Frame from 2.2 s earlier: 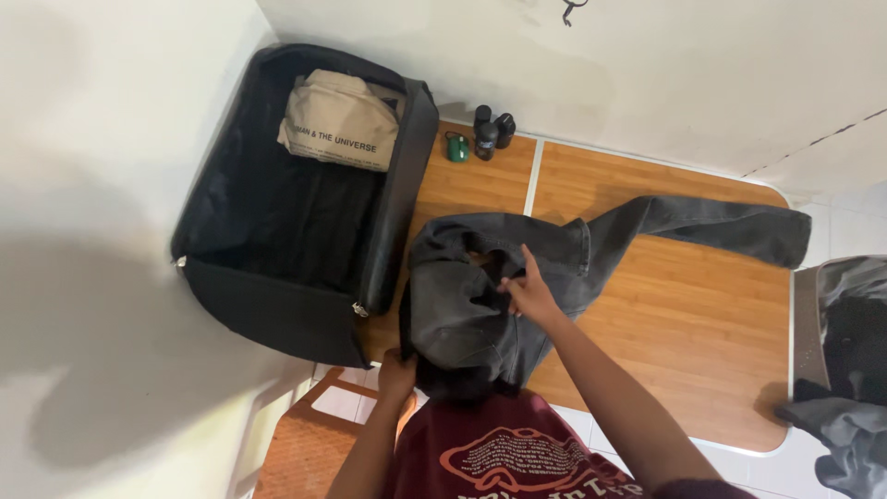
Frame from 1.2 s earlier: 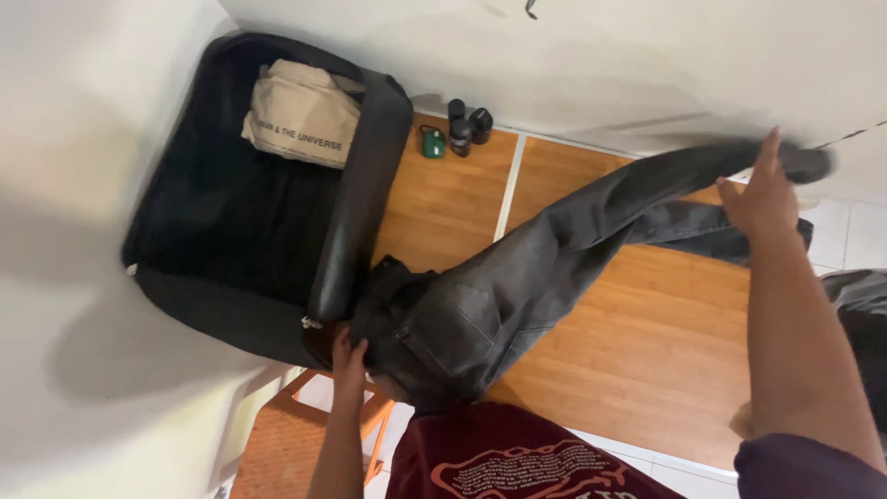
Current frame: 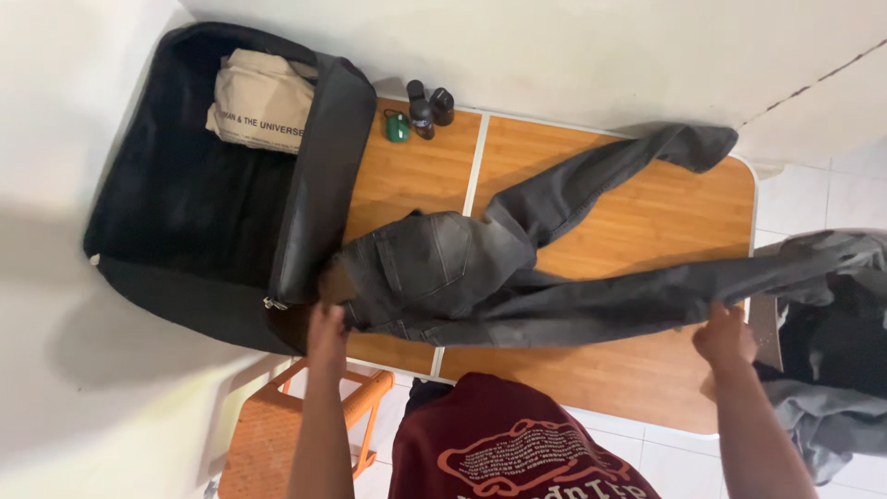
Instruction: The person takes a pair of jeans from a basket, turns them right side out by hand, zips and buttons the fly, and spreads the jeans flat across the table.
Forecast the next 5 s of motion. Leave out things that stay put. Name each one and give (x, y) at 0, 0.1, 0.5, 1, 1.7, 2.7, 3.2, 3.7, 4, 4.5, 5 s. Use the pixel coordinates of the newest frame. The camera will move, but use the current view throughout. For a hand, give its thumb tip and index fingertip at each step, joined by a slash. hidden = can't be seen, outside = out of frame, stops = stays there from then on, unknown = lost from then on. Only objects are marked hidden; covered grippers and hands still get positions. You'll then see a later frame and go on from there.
dark grey jeans: (516, 277) (515, 280) (519, 290) (517, 286) (521, 294) (525, 275) (508, 268) (515, 298) (523, 261) (512, 233) (516, 231)
left hand: (335, 306)/(329, 299) (363, 323)/(343, 313) (386, 374)/(382, 351) (387, 327)/(372, 304) (359, 309)/(355, 313) (380, 327)/(372, 322) (398, 344)/(396, 334) (393, 347)/(396, 332) (382, 310)/(371, 287) (381, 292)/(370, 278) (393, 293)/(368, 259)
right hand: (706, 324)/(713, 303) (683, 327)/(695, 307) (613, 338)/(634, 308) (596, 325)/(610, 282) (612, 323)/(637, 343) (555, 238)/(569, 222) (460, 214)/(465, 169) (458, 288)/(464, 282) (480, 211)/(478, 184) (425, 318)/(428, 262) (486, 245)/(464, 214)

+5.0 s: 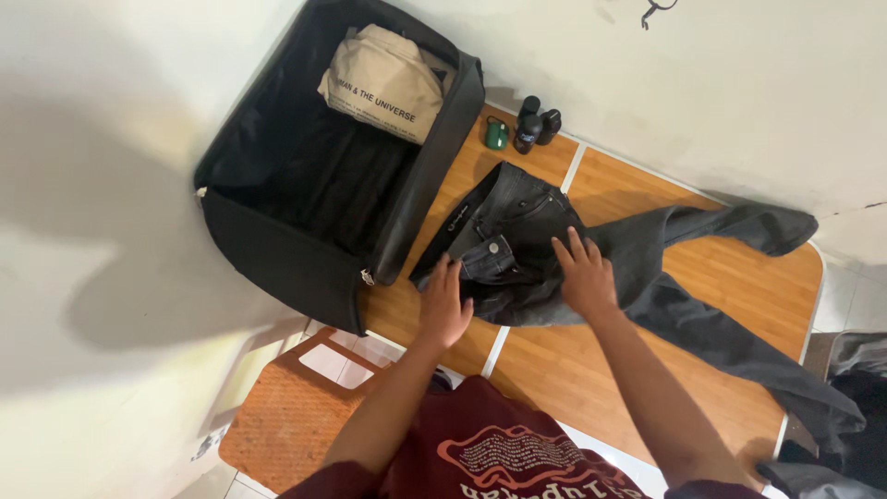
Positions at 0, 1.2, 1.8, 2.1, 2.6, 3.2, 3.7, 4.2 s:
dark grey jeans: (610, 270) (611, 294) (612, 291) (613, 293) (615, 301) (611, 296) stops
left hand: (469, 300)/(456, 262) (509, 286)/(504, 286) (511, 273)/(505, 275) (514, 273)/(507, 275) (520, 278)/(513, 278) (510, 271)/(503, 273) (508, 266)/(505, 264) (497, 276)/(496, 263)
right hand: (571, 276)/(560, 242) (526, 281)/(527, 282) (523, 279)/(526, 276) (530, 279)/(535, 280) (526, 282)/(534, 292) (530, 276)/(532, 285) stops

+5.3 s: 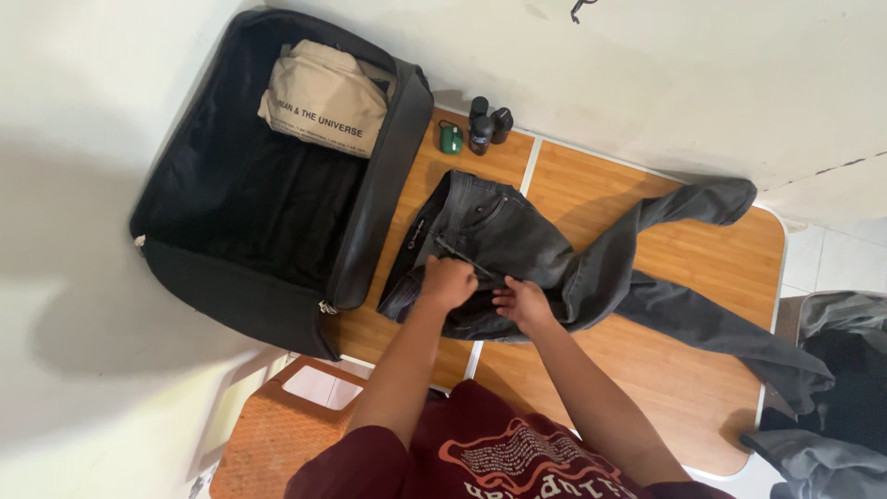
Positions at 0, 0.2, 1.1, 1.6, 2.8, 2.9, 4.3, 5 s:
left hand: (473, 277)/(465, 282) (452, 262)/(443, 268) (426, 272)/(432, 262) (440, 275)/(436, 274) (462, 280)/(462, 283) (464, 280)/(465, 285) (466, 287)/(459, 291) (467, 278)/(467, 291)
right hand: (507, 276)/(504, 283) (514, 276)/(511, 283) (437, 253)/(442, 244) (472, 252)/(472, 250) (473, 293)/(473, 283) (471, 296)/(472, 286) (478, 290)/(484, 287) (478, 283)/(481, 293)

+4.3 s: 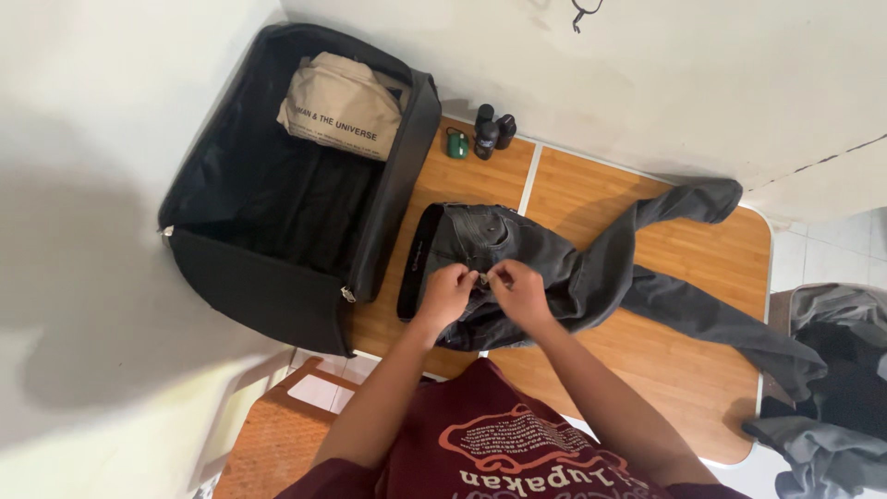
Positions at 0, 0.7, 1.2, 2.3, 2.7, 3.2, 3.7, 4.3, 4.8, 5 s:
dark grey jeans: (588, 280) (592, 283) (589, 279) (574, 294) (581, 291) (578, 296) (565, 305) (557, 302) (582, 303) (583, 297)
left hand: (476, 273)/(469, 279) (476, 268)/(476, 280) (478, 271)/(473, 264) (436, 260)/(411, 240) (454, 317)/(417, 285) (465, 313)/(417, 284) (487, 331)/(478, 314) (492, 349)/(492, 336) (589, 338)/(599, 331) (597, 331)/(594, 327)
right hand: (488, 274)/(494, 271) (488, 270)/(491, 279) (494, 264)/(494, 274) (625, 287)/(624, 300) (666, 230)/(640, 240) outside (706, 392)/(720, 378) (646, 477)/(667, 465) (650, 407)/(658, 401) (660, 404)/(674, 405)

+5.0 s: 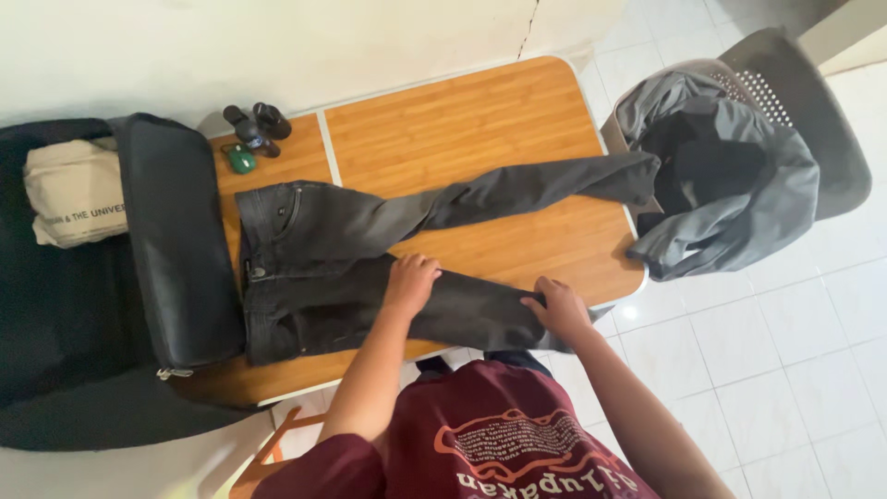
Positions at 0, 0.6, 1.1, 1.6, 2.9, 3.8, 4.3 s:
dark grey jeans: (409, 249) (437, 249) (446, 247) (452, 247) (444, 251) (412, 257) (382, 260)
left hand: (438, 273)/(434, 271) (426, 268)/(414, 249) (480, 326)/(468, 295) (468, 321)/(468, 312) (467, 334)/(465, 329) (284, 296)/(254, 304) (284, 307)/(249, 306)
right hand: (525, 303)/(540, 294) (684, 300)/(695, 297) (718, 183)/(740, 174) (690, 226)/(695, 241) (707, 228)/(711, 225) (390, 219)/(395, 196) (409, 188)/(404, 173)

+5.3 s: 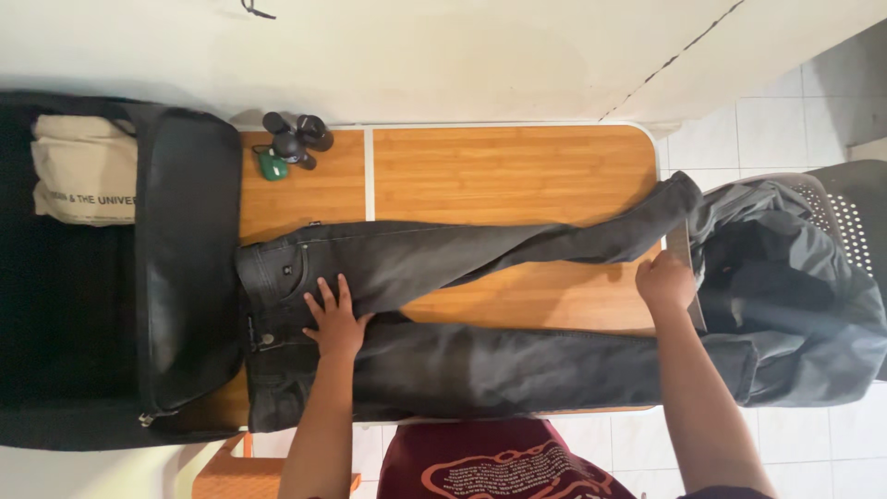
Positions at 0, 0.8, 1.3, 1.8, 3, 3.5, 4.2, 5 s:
dark grey jeans: (423, 316) (427, 313) (428, 312) (424, 306) (415, 295) (415, 285) (415, 284) (443, 295)
left hand: (372, 316)/(342, 277) (354, 304)/(343, 285) (369, 305)/(343, 283) (351, 282)/(340, 270) (326, 214)/(318, 210) (292, 232)/(280, 218) (330, 246)/(317, 242) (433, 244)/(401, 222)
right hand: (643, 266)/(655, 268) (708, 264)/(717, 255) (634, 259)/(645, 256) (665, 295)/(671, 298) (613, 205)/(620, 195) (664, 205)/(666, 191) (610, 189)/(617, 188) (508, 244)/(510, 211)

